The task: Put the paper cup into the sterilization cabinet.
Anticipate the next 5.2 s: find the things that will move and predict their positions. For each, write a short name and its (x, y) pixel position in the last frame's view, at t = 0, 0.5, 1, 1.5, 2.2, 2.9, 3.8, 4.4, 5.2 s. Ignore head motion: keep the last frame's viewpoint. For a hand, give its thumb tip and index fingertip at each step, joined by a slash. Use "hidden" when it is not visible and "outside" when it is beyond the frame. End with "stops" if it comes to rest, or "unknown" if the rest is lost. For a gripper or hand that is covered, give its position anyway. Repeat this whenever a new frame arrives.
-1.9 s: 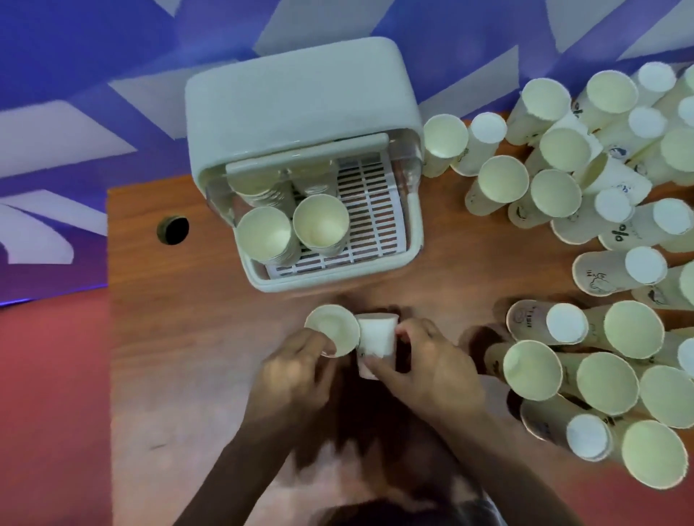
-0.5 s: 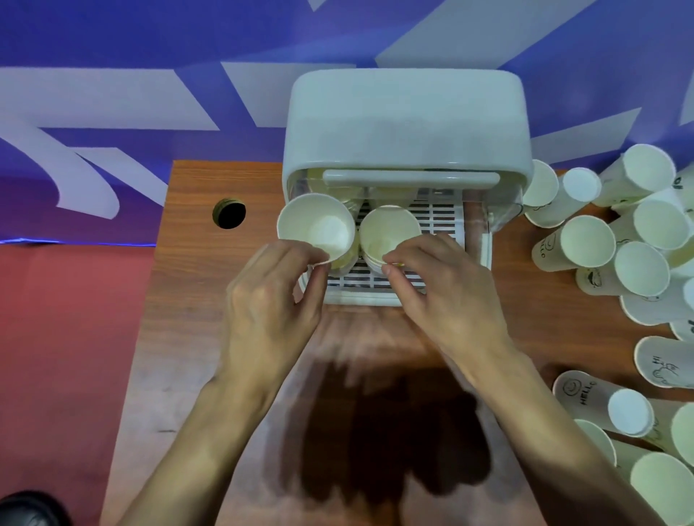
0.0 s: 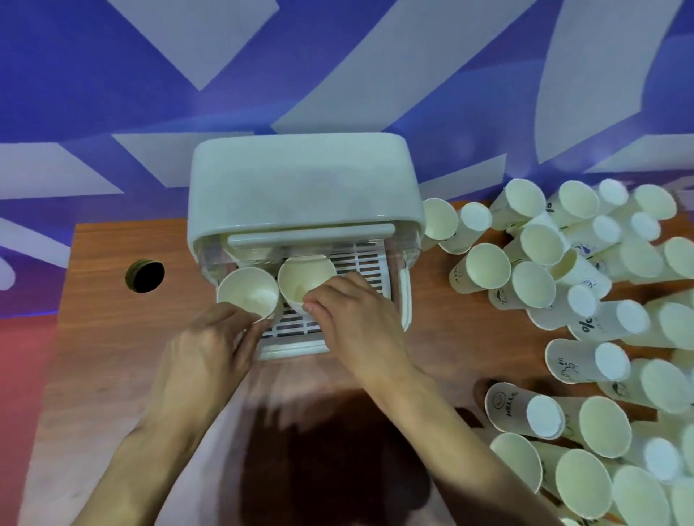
white paper cup: (513, 463) (513, 463) (513, 463) (510, 473) (328, 412) (249, 380) (236, 306) (250, 297) (247, 299)
paper cup with HELLO smiley print: (525, 411) (525, 411) (525, 411) (520, 413) (401, 417) (360, 343) (320, 286) (312, 283) (299, 284)
left hand: (263, 321)/(258, 330) (266, 323)/(260, 328) (360, 394)/(368, 383) (464, 475)/(469, 479) (317, 439)/(315, 436) (250, 421)/(251, 417) (240, 339)/(237, 339) (252, 331)/(246, 330) (473, 308)/(472, 291)
right hand: (309, 305)/(310, 307) (305, 318)/(303, 315) (426, 383)/(418, 364) (513, 403)/(517, 375) (393, 422)/(402, 353) (370, 387)/(358, 381) (325, 318)/(317, 313) (301, 310)/(302, 311) (534, 314)/(534, 304)

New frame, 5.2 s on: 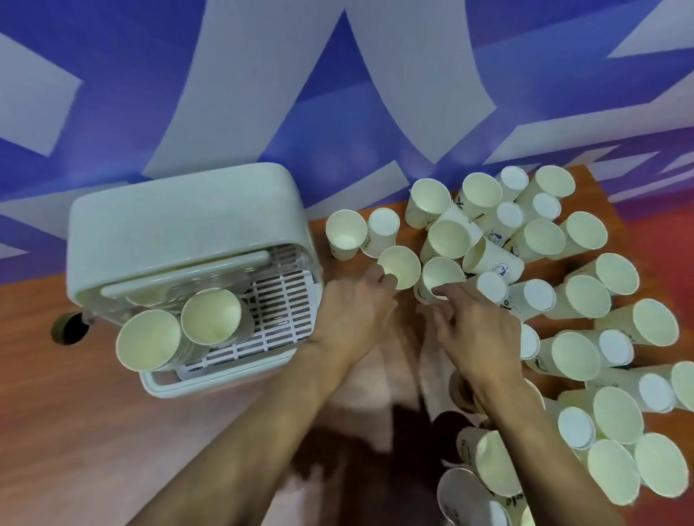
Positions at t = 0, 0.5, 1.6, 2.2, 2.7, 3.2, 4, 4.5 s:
white paper cup: (398, 268) (389, 274) (124, 345) (164, 323) (179, 330) (192, 321) (141, 344) (141, 344)
white paper cup: (440, 279) (428, 279) (215, 330) (218, 313) (207, 314) (218, 308) (202, 314) (202, 314)
left hand: (382, 311)/(376, 296) (364, 324)/(372, 311) (51, 421)/(64, 422) (126, 371)/(126, 379) (153, 377)/(142, 380) (165, 362)/(164, 364) (416, 275)/(410, 270) (381, 249)/(377, 219)
right hand: (436, 309)/(438, 299) (432, 300)/(434, 296) (207, 385)/(201, 380) (215, 354)/(209, 352) (202, 344)/(201, 340) (208, 333)/(206, 333) (460, 300)/(461, 299) (443, 271)/(436, 253)

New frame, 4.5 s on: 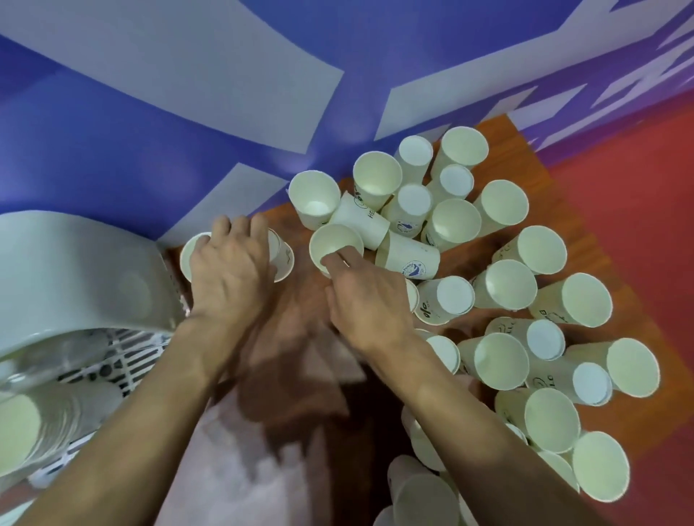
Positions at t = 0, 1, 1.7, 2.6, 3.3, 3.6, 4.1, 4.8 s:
white paper cup: (273, 255) (203, 391) outside outside outside outside outside outside
white paper cup: (336, 248) (291, 340) outside (1, 438) (30, 417) (22, 420) (7, 433) (7, 433)
white paper cup: (195, 257) (195, 257) (195, 257) (195, 257) (195, 257) (195, 257) (195, 257) (214, 261)
white paper cup: (314, 197) (314, 197) (314, 197) (314, 197) (314, 197) (314, 197) (314, 197) (297, 205)
left hand: (266, 272)/(251, 236) (227, 436)/(205, 442) outside outside outside outside (219, 331)/(209, 314) (215, 298)/(220, 273)
right hand: (339, 289)/(329, 267) (271, 395)/(273, 393) outside outside outside outside (257, 265)/(268, 266) (289, 231)/(290, 215)

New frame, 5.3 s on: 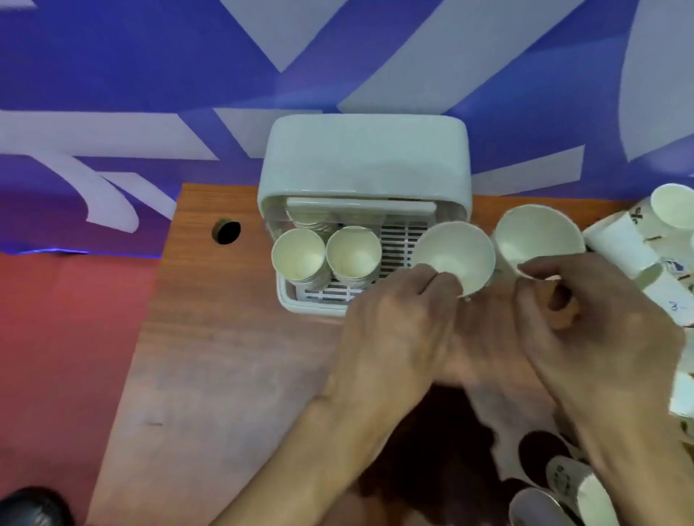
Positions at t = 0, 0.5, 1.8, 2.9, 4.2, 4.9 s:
white paper cup: (453, 259) (247, 243) (290, 265) (301, 249) stops
white paper cup: (536, 243) (369, 264) (357, 255) stops
white paper cup: (603, 496) (603, 496) (603, 496) (603, 496) (586, 481) (509, 444)
left hand: (441, 305)/(440, 302) (241, 281)/(246, 282) (289, 293)/(291, 289) (337, 275)/(332, 264) (544, 475)/(549, 496) (481, 461)/(479, 475)
right hand: (534, 283)/(525, 270) (378, 306)/(365, 302) (359, 283)/(359, 283) (401, 294)/(398, 281) (652, 516)/outside outside

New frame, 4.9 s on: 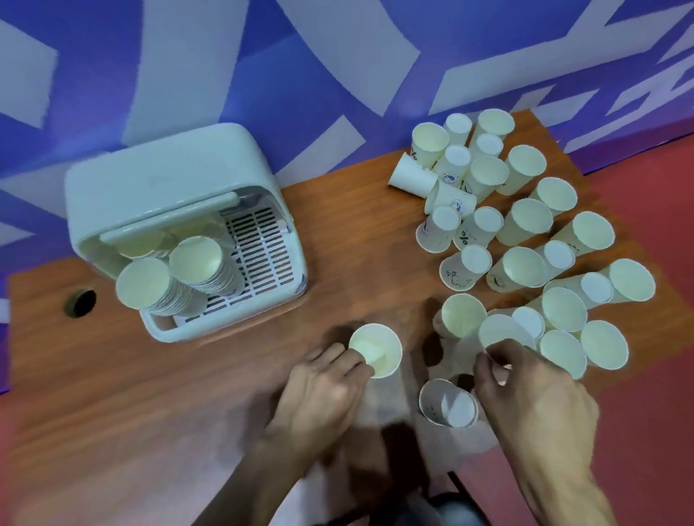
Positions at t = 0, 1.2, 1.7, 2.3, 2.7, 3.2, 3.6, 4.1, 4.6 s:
white paper cup: (375, 350) (42, 286) (81, 276) (132, 280) (154, 276) (184, 267) (206, 260) (258, 234) (251, 232)
white paper cup: (501, 341) (104, 261) (121, 253) (161, 254) (216, 231) hidden hidden hidden hidden
stack of paper cups: (163, 292) (163, 292) (163, 292) (163, 292) (176, 284) (200, 273) (218, 266) (265, 243) (260, 244)
stack of paper cups: (210, 270) (210, 270) (210, 270) (210, 270) (252, 244) (241, 227) hidden hidden hidden
left hand: (358, 374)/(360, 383) (80, 313)/(89, 311) (107, 306)/(115, 303) (166, 309)/(158, 309) (173, 309)/(167, 305) (194, 298)/(190, 296) (213, 291)/(208, 288) (255, 272)/(252, 265) (266, 269)/(262, 250)
right hand: (487, 359)/(493, 373) (190, 281)/(188, 282) (180, 284)/(189, 282) (203, 287)/(208, 282) (260, 261)/(256, 255) (256, 228)/(242, 228) (265, 254)/(248, 223) (296, 277)/(290, 248) (322, 299)/(313, 273)

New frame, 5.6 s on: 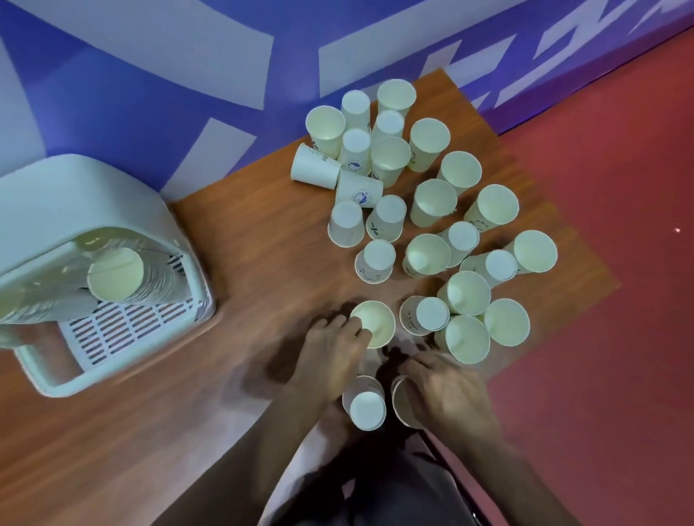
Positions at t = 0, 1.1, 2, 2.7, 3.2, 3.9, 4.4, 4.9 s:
white paper cup: (372, 324) (194, 362) (78, 337) (54, 338) stops
white paper cup: (410, 400) (307, 331) (84, 319) (106, 315) stops
white paper cup: (465, 339) (465, 339) (465, 339) (465, 339) (465, 339) (465, 335) (443, 337) (158, 351)
white paper cup: (505, 322) (505, 322) (505, 322) (505, 322) (505, 322) (505, 323) (513, 332) (230, 288)
left hand: (343, 364)/(353, 356) (202, 394)/(200, 400) (71, 382)/(67, 380) (39, 371)/(38, 357) (326, 351)/(333, 343) (428, 366)/(441, 364) (432, 366)/(427, 374) (163, 393)/(156, 387)
right hand: (411, 386)/(405, 381) (297, 374)/(290, 359) (81, 344)/(70, 346) (115, 356)/(92, 342) (352, 342)/(348, 340) (509, 362)/(502, 344) (514, 364)/(510, 368) (226, 337)/(229, 333)

